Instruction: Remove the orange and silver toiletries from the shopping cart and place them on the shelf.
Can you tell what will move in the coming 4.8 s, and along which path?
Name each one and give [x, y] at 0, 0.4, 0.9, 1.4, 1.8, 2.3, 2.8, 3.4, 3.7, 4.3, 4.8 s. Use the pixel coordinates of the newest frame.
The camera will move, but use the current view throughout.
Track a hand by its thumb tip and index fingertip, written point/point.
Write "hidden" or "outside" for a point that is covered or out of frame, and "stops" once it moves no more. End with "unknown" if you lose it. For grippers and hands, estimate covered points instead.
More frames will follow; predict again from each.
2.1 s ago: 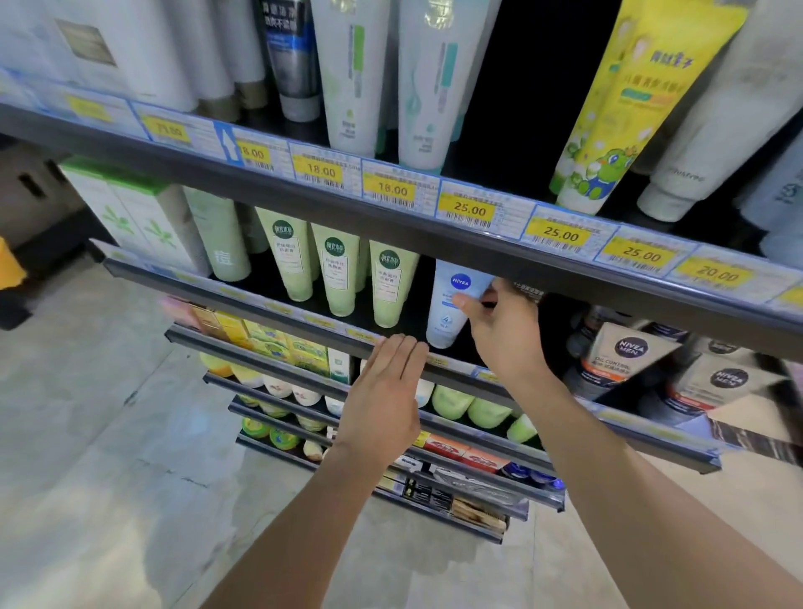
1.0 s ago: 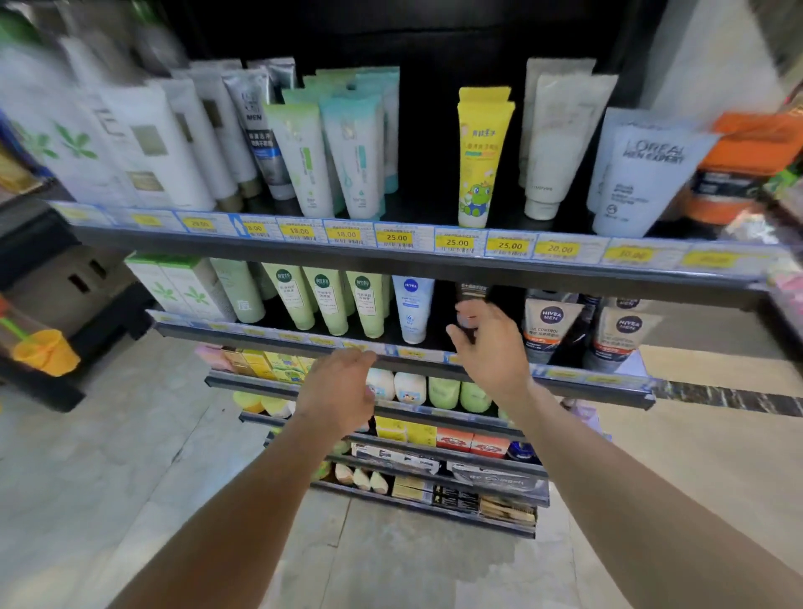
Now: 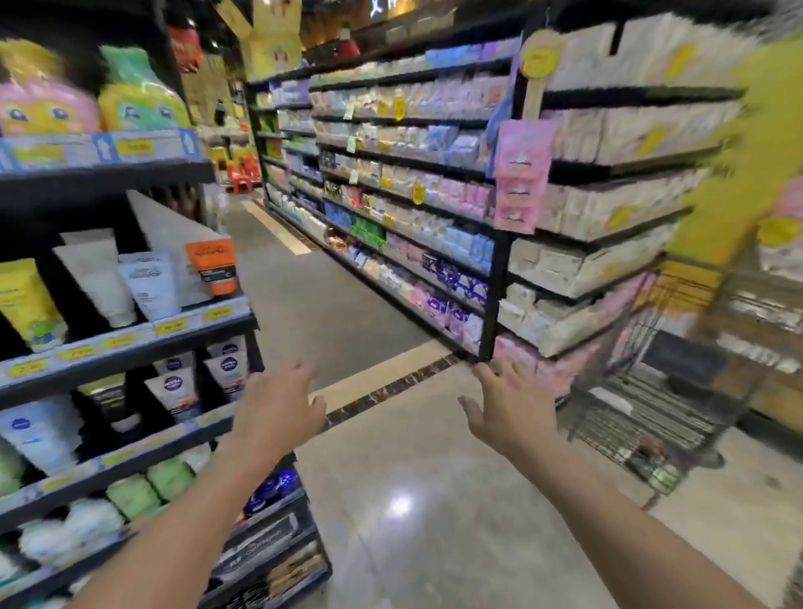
orange L'Oreal Men Expert tube: hidden hidden [648, 447] [648, 447] [648, 447] [647, 446] [638, 441] [615, 341] [587, 281] [441, 271] [258, 330]
silver men's face wash tube: hidden hidden [667, 470] [667, 470] [667, 470] [667, 472] [659, 467] [656, 375] [629, 304] [487, 253] [329, 282]
left hand: [325, 392]/[320, 373] [541, 378]/[533, 362] [639, 353]/[638, 345] [643, 345]/[643, 341] [647, 381]/[645, 380] [653, 447]/[644, 448] [650, 441]/[639, 443] [628, 344]/[621, 340] [603, 281]/[595, 282] [471, 276]/[442, 280] [287, 336]/[257, 336]
right hand: [461, 401]/[476, 383] [670, 401]/[679, 380] [757, 392]/[765, 380] [714, 372]/[722, 367] [669, 416]/[683, 412] [663, 459]/[676, 457] [651, 448]/[667, 452] [652, 359]/[661, 361] [629, 298]/[632, 296] [497, 258]/[493, 249] [338, 290]/[327, 277]

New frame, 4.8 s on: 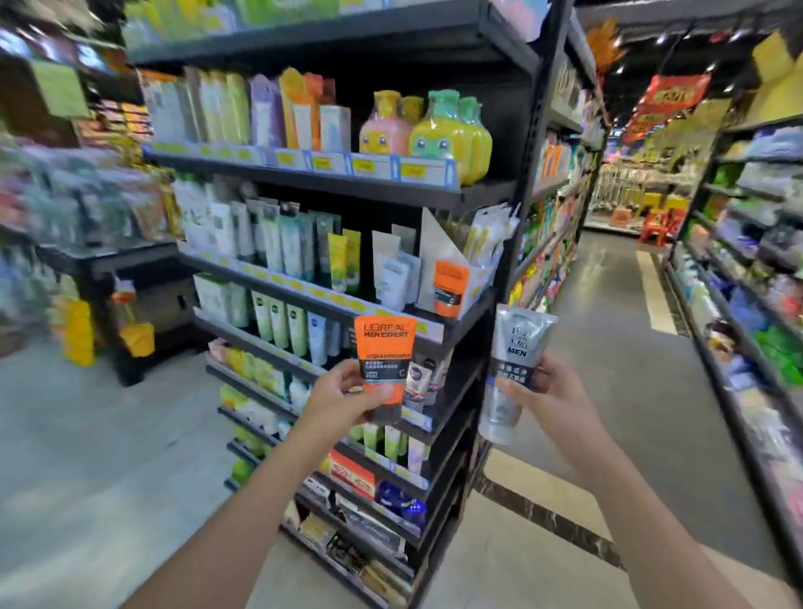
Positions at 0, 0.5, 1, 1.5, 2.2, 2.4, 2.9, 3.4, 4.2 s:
orange L'Oreal Men Expert tube: [385, 362] [338, 300] [385, 281] [449, 286] [444, 299] [441, 295] [440, 296] [434, 295] hidden
silver men's face wash tube: [513, 369] [447, 317] [475, 342] [500, 364] [498, 349] [484, 339] [461, 327] [449, 306] [397, 289]
left hand: [393, 386]/[381, 366] [344, 318]/[344, 297] [375, 298]/[380, 280] [437, 299]/[439, 282] [434, 313]/[433, 291] [432, 311]/[431, 291] [426, 310]/[423, 288] [414, 307]/[413, 302] [275, 286]/[281, 268]
right hand: [499, 385]/[506, 362] [427, 320]/[440, 309] [439, 342]/[462, 334] [468, 362]/[484, 347] [470, 351]/[488, 340] [460, 343]/[476, 329] [440, 331]/[453, 317] [423, 306]/[443, 298] [375, 294]/[391, 281]

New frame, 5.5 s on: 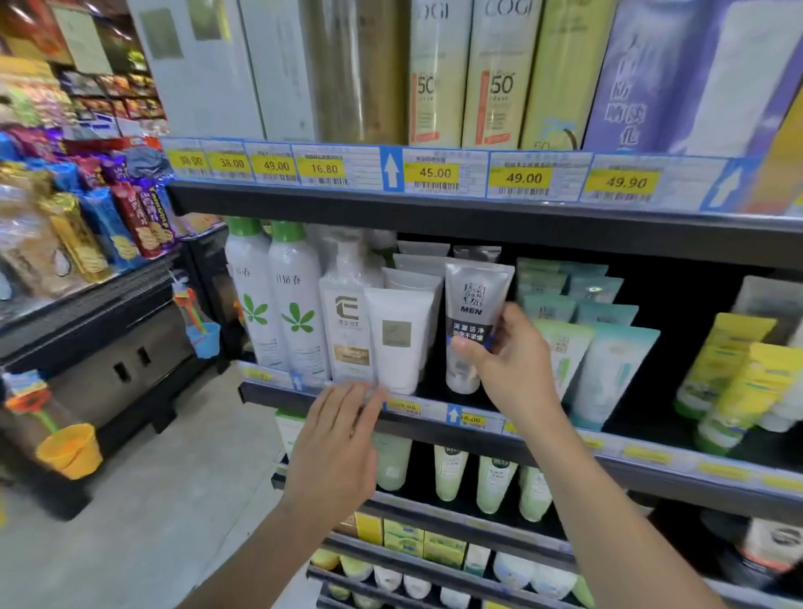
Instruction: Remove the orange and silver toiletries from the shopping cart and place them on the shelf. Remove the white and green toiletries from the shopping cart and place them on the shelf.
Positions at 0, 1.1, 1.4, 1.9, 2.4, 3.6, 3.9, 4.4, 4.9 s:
silver men's face wash tube: [470, 325] [460, 340] stops
left hand: [363, 437]/[378, 390] [357, 454]/[375, 382] [351, 461]/[373, 400] [612, 566]/[613, 515] outside unknown
right hand: [453, 342]/[472, 320] [443, 362]/[478, 337] [470, 413]/[486, 377] outside unknown

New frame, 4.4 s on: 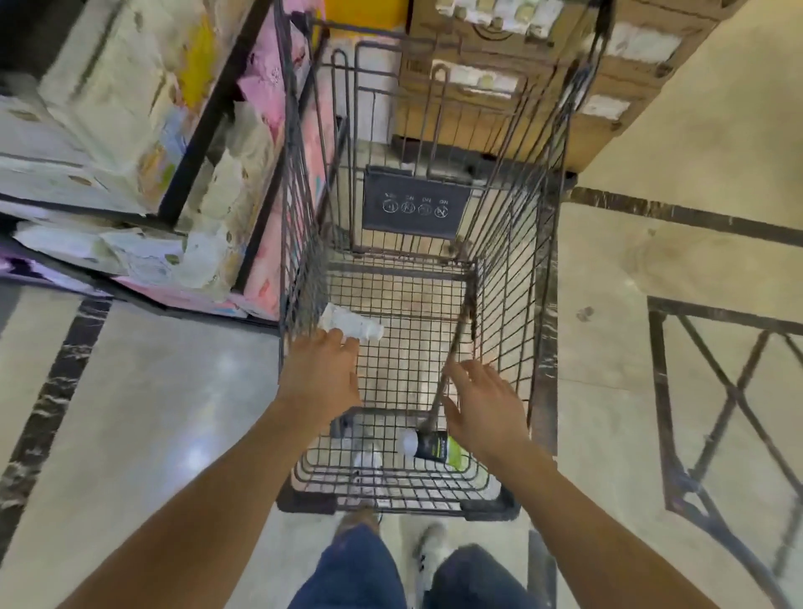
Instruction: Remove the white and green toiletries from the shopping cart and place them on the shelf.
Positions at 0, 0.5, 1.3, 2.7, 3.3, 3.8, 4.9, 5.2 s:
white face wash tube: [351, 324] [351, 324] [371, 328] outside hidden hidden hidden hidden
green and black tube with white cap: [433, 446] [423, 443] [428, 430] [343, 492] hidden hidden hidden hidden
left hand: [347, 370]/[346, 354] [370, 360]/[357, 357] [384, 330]/[363, 333] outside unknown
right hand: [447, 401]/[446, 370] [431, 440]/[424, 413] [423, 432]/[428, 411] [412, 486]/[306, 461] unknown

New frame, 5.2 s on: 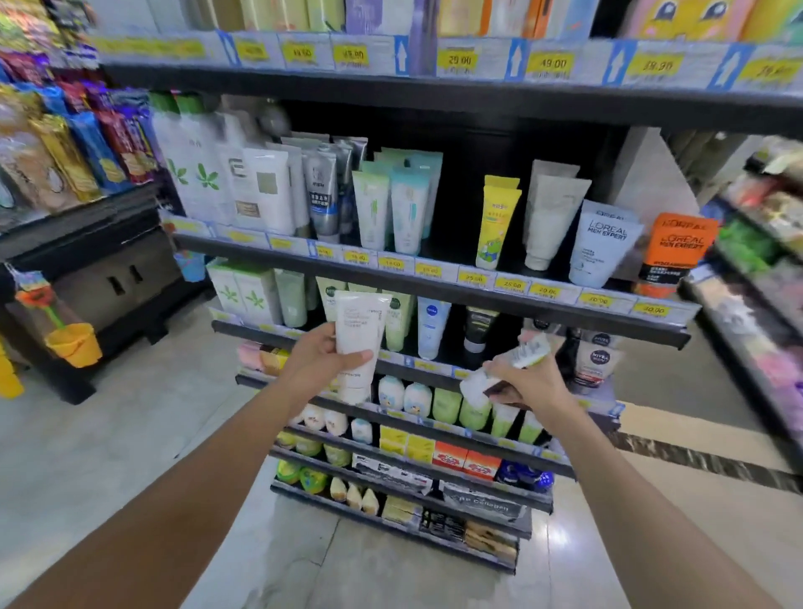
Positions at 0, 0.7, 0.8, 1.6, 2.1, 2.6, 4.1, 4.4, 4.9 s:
white face wash tube: [359, 343] [372, 286] [371, 282] [383, 248] [383, 243] [410, 205] [574, 192] stops
green and black tube with white cap: [507, 369] [488, 335] [485, 332] [479, 336] [472, 336] stops
left hand: [371, 353]/[363, 327] [376, 311]/[373, 287] [373, 309]/[370, 284] [377, 280]/[374, 255] [378, 276]/[374, 250] [407, 256]/[408, 225] [546, 245]/[536, 222] [546, 249]/[537, 228] [542, 248]/[530, 259]
right hand: [484, 368]/[503, 357] [457, 344]/[497, 329] [454, 343]/[494, 326] [458, 348]/[500, 332] [454, 349]/[489, 339] [511, 337]/[518, 336] [603, 309]/[609, 292] stops

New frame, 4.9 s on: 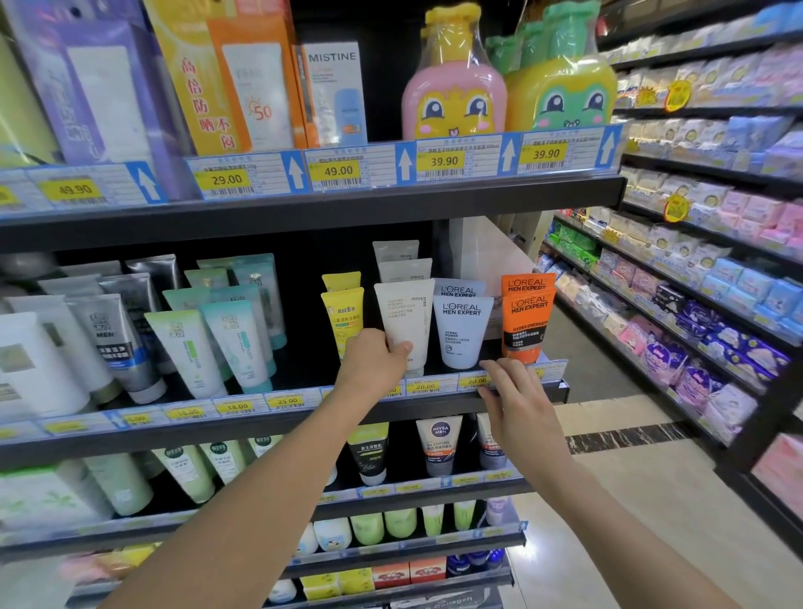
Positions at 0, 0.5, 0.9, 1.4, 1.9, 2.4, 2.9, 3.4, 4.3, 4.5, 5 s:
white tube with light green top: [187, 353] [187, 353] [187, 353] [187, 353] [187, 353] [187, 353] [187, 353] [187, 353] [166, 347] [162, 349] [130, 351]
left hand: [406, 341]/[398, 353] [471, 324]/[469, 307] [517, 306]/[513, 286] [520, 306]/[517, 278] [455, 307]/[449, 299] [430, 306]/[432, 301] [424, 328]/[429, 311] [168, 380]/[165, 368] [198, 374]/[182, 383] [198, 375]/[185, 382] [187, 376]/[181, 379]
right hand: [486, 388]/[487, 365] [547, 325]/[559, 308] [522, 339]/[532, 323] [539, 339]/[541, 327] [542, 308]/[553, 298] [488, 322]/[487, 310] [486, 311]/[482, 295] [329, 350]/[325, 340] [237, 378]/[260, 355] [235, 380]/[258, 357] [232, 387]/[253, 364]

